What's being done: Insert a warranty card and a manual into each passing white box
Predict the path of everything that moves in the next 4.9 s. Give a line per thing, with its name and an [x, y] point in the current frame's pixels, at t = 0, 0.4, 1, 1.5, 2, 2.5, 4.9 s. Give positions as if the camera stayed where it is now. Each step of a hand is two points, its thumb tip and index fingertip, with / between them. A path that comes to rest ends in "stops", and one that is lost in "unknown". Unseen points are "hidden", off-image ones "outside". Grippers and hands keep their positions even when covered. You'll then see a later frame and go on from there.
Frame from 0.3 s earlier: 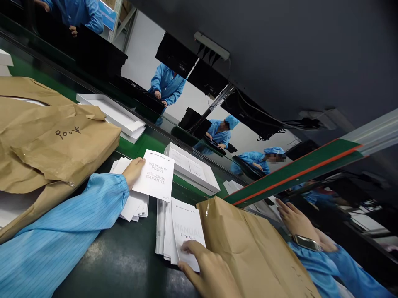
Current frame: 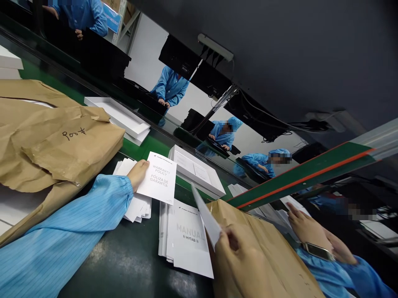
white warranty card: [158, 178] [159, 172] [163, 178] [166, 178] [171, 174] [174, 173] [153, 130]
white manual booklet: [206, 217] [174, 188] [183, 187] [185, 184] [192, 184] [197, 183] [194, 175]
left hand: [150, 162]/[150, 167] [166, 177]/[164, 170] [168, 180]/[169, 171] [170, 186]/[172, 176] [167, 176]/[168, 169] [172, 187]/[172, 174] [139, 119]/[141, 114]
right hand: [217, 230]/[214, 236] [171, 206]/[163, 200] [189, 200]/[192, 187] [190, 201]/[186, 192] [193, 201]/[188, 195] [197, 200]/[191, 194] [196, 187]/[192, 184]

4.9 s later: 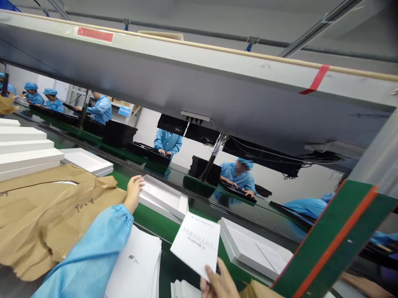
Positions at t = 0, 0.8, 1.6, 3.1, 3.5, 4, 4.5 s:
white warranty card: [152, 191] [187, 223] stops
white manual booklet: [197, 243] [174, 200] [183, 203] [214, 241] stops
white warranty card: [137, 263] [137, 263] [137, 263] [141, 257] [145, 221] [187, 255] [161, 235]
left hand: [140, 182]/[142, 177] [163, 267]/[167, 250] [164, 265]/[165, 252] outside/[149, 281] [128, 235]/[134, 231] [171, 261]/[170, 261] [157, 243]/[159, 236]
right hand: [205, 262]/[203, 257] [182, 201]/[183, 200] [183, 216]/[185, 213] outside outside outside/[195, 286] outside

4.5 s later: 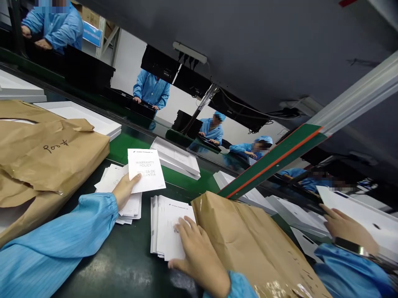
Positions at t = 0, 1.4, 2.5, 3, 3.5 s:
white manual booklet: [181, 232] [164, 183] [173, 177] stops
left hand: [142, 173]/[143, 169] [149, 183]/[151, 172] [152, 189]/[155, 178] [152, 188]/[155, 180] [152, 188]/[154, 185]
right hand: [173, 262]/[174, 226] [171, 193]/[165, 192] [173, 193]/[170, 188] [171, 193]/[166, 193] [174, 193]/[166, 195]

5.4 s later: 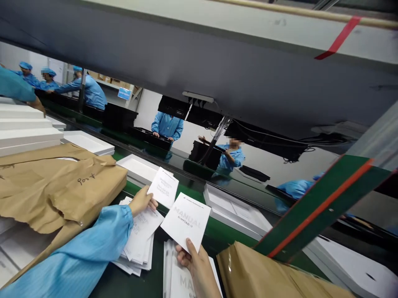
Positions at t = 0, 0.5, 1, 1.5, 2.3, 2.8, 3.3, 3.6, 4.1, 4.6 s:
white warranty card: [163, 187] [152, 177] [143, 169] [153, 176] stops
white manual booklet: [186, 221] [183, 221] [178, 222] [160, 176] [204, 198] stops
white warranty card: [143, 229] [143, 229] [143, 229] [132, 220] [129, 217] [145, 211] [146, 214] [145, 215] [142, 220] [160, 210]
white manual booklet: [188, 280] [188, 280] [188, 280] [188, 280] [188, 280] [188, 280] [191, 287] [181, 225] [164, 219] [180, 212]
right hand: [188, 235]/[180, 236] [186, 236]/[179, 241] [185, 234]/[183, 234] [171, 183]/[171, 183] [169, 201]/[173, 198] [183, 233]/[177, 240] outside [200, 253]/[194, 231] [162, 249]/[163, 224] [180, 230]/[179, 224]

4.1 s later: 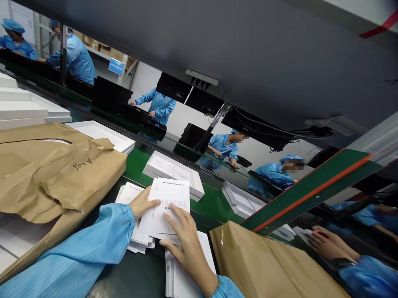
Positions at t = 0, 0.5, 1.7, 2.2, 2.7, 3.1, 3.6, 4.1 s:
white warranty card: [152, 211] [169, 199] stops
white manual booklet: [172, 208] [185, 199] [183, 204] stops
left hand: [163, 201]/[163, 187] [168, 203]/[169, 193] [166, 206]/[165, 196] stops
right hand: [167, 232]/[168, 210] [185, 215]/[182, 208] [187, 219]/[183, 227] stops

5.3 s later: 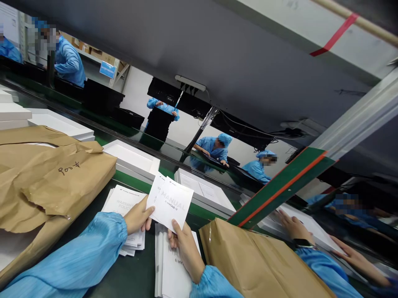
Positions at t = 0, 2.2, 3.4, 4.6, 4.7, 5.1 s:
white warranty card: [157, 199] [153, 168] stops
white manual booklet: [172, 204] hidden [176, 178] stops
left hand: [154, 207]/[157, 200] [131, 189]/[132, 188] [121, 174]/[124, 169] [138, 187]/[135, 192] [138, 187]/[134, 192] [138, 184]/[132, 192]

